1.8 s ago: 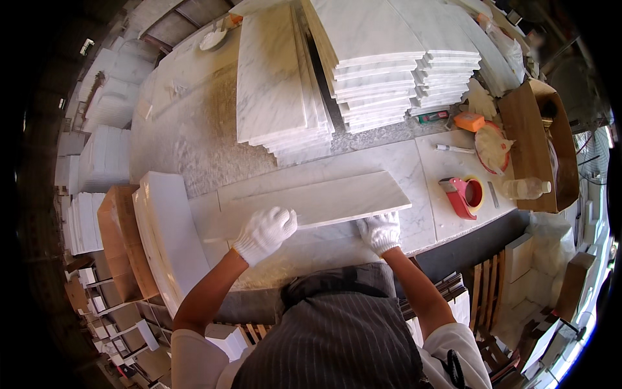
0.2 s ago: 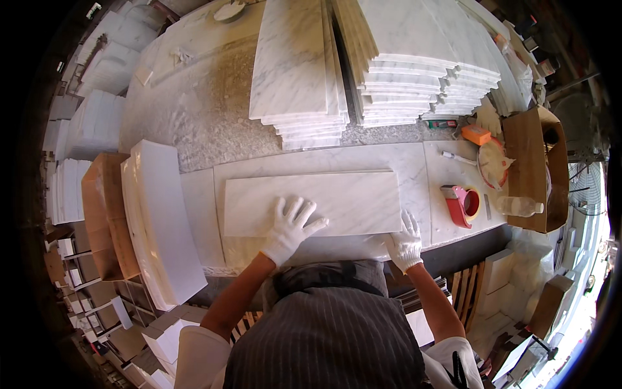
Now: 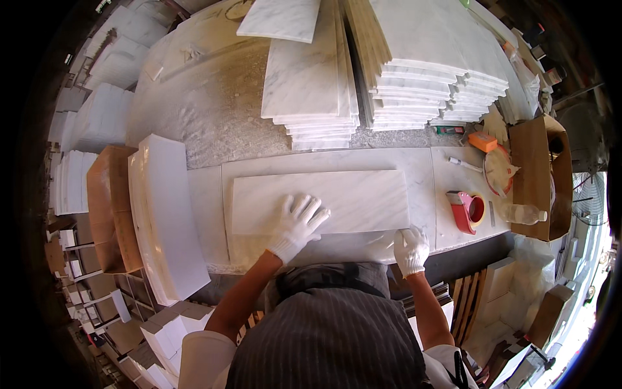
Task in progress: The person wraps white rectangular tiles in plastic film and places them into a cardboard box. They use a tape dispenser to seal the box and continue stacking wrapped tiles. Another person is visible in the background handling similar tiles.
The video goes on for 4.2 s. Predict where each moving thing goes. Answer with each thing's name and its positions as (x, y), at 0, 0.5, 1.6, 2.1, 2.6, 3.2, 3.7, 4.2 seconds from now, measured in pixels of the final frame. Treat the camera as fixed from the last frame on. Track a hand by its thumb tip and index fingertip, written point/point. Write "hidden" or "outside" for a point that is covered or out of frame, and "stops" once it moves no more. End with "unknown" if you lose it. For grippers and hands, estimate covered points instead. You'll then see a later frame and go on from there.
white marble tile with grey streaks: hidden (304, 46) (304, 46) (304, 46) (298, 47) (262, 65) (250, 196) (311, 230)
left hand: (317, 235)/(327, 214) (241, 211)/(230, 205) (242, 220)/(237, 217) (271, 77)/(256, 74) (278, 61)/(275, 72) (228, 89)/(219, 103) (178, 265)/(165, 266) (214, 210)/(225, 206)
right hand: (400, 235)/(400, 227) (406, 213)/(409, 205) (397, 216)/(402, 208) (333, 114)/(346, 92) (309, 116)/(321, 95) (310, 123)/(323, 96) (302, 185)/(299, 166) (361, 246)/(353, 240)

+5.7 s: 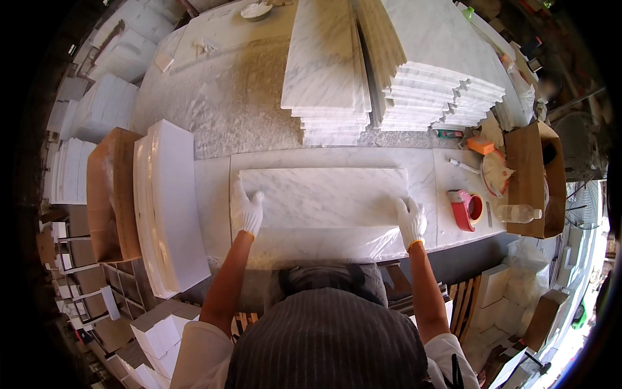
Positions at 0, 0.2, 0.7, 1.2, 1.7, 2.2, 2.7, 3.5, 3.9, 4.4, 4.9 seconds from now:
white marble tile with dark veins: (320, 53) (320, 53) (320, 53) (320, 53) (320, 53) (320, 53) (320, 53) (320, 53) (313, 50) (301, 66) (303, 60)
clear plastic film: (324, 245) (324, 245) (325, 245) (319, 249) (322, 251) (318, 183) (327, 175) (333, 164) stops
left hand: (259, 193)/(236, 176) (258, 196)/(235, 179) (255, 238)/(248, 237) (249, 240)/(244, 240) (265, 246)/(279, 248) (229, 172)/(241, 160) (273, 192)/(271, 172) (310, 140)/(305, 125) (348, 121)/(344, 107) (294, 53)/(279, 50) (296, 36)/(300, 41)
right hand: (398, 202)/(404, 200) (397, 208)/(408, 200) (396, 238)/(399, 240) (395, 251)/(385, 252) (413, 232)/(396, 231) (422, 154)/(417, 145) (388, 185)/(401, 168) (400, 165)/(403, 171) stops

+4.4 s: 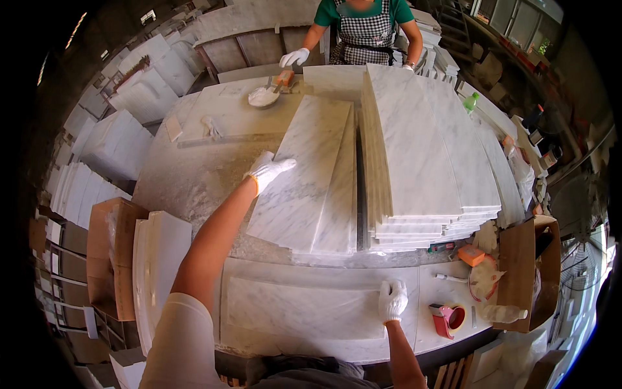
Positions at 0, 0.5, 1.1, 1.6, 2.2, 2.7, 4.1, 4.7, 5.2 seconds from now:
white marble tile with dark veins: (303, 171) (304, 172) (262, 273) (312, 317) (309, 312) stops
white marble tile: hidden (336, 194) (336, 194) (336, 194) (336, 194) (336, 194) (338, 181) (325, 176) (318, 178)
clear plastic film: (311, 287) (311, 287) (311, 287) (320, 276) (321, 278) (321, 279) (340, 279) (322, 274) (326, 273)
left hand: (295, 166)/(282, 155) (296, 154)/(301, 156) (213, 319)/(211, 303) (287, 335)/(301, 324) (303, 336)/(310, 317) (305, 339)/(311, 315) (337, 249)/(352, 230) (308, 210)/(303, 188) (305, 172)/(294, 171)
right hand: (388, 284)/(388, 288) (390, 284)/(391, 288) (390, 280)/(390, 282) (387, 278)/(387, 278) (389, 278)/(388, 278) (389, 278)/(388, 277) (387, 278)/(387, 276) (387, 270)/(388, 272) (389, 270)/(390, 276)

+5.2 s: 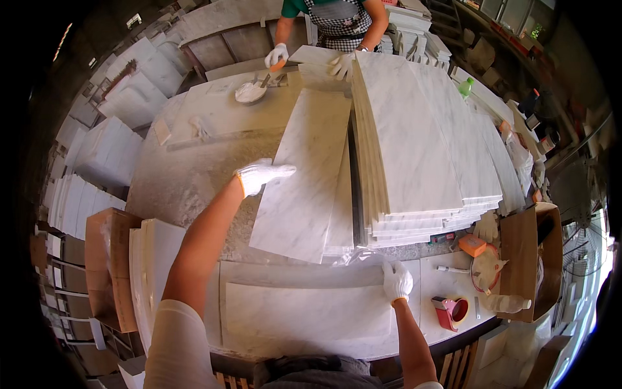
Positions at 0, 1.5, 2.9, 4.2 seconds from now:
white marble tile: (303, 175) (311, 317) (307, 311) (306, 315)
clear plastic film: (321, 272) (335, 267) (319, 270) (305, 300)
left hand: (290, 169)/(280, 168) (291, 314)/(291, 309) (335, 341)/(354, 324) (248, 290)/(217, 266)
right hand: (385, 263)/(388, 269) (385, 264)/(384, 266) (385, 261)/(387, 262) (398, 289)/(398, 282)

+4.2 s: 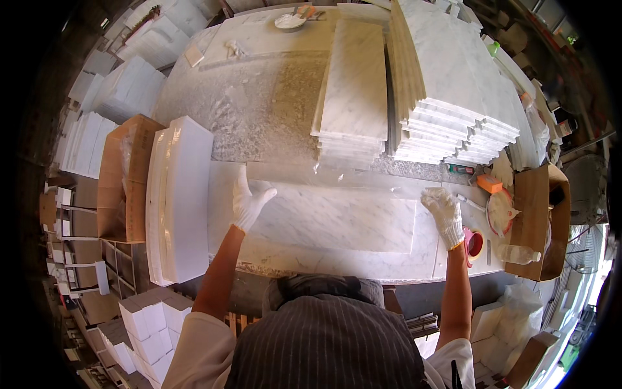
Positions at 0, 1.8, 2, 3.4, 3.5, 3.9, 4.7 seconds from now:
pale white marble tile: (445, 56) (445, 56) (445, 56) (423, 47) (424, 48) (417, 44) (356, 209)
clear plastic film: (335, 194) (327, 224) (328, 259) stops
left hand: (274, 191)/(245, 166) (257, 212)/(244, 195) (338, 188)/(337, 159) (415, 37)/(393, 42) (415, 36)/(396, 47) (405, 27)/(400, 36) (296, 242)/(284, 218)
right hand: (424, 202)/(424, 195) (392, 226)/(402, 208) (388, 226)/(398, 208) (383, 230)/(393, 213) (383, 230)/(393, 212) (384, 231)/(395, 213) (402, 226)/(414, 209)

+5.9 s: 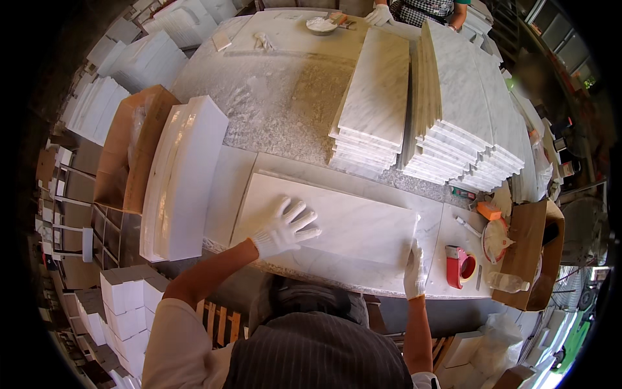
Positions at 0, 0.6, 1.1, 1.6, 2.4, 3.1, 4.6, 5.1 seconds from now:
pale white marble tile: (328, 220) (331, 220) (330, 220) (334, 215) (334, 203) stops
flat white cardboard box: hidden hidden hidden (387, 373) (350, 366) (378, 381) (325, 251) (330, 237)
left hand: (301, 241)/(319, 232) (259, 210)/(248, 188) (256, 200)/(247, 182) (259, 187)/(252, 165) (360, 333)/(361, 329) (358, 329)/(370, 324) (268, 269)/(269, 258) (292, 243)/(296, 217)
right hand: (418, 250)/(413, 238) (414, 253)/(415, 243) (406, 255)/(415, 246) (395, 266)/(409, 260) (334, 377)/(328, 386) outside (346, 295)/(348, 279) (368, 266)/(363, 260)

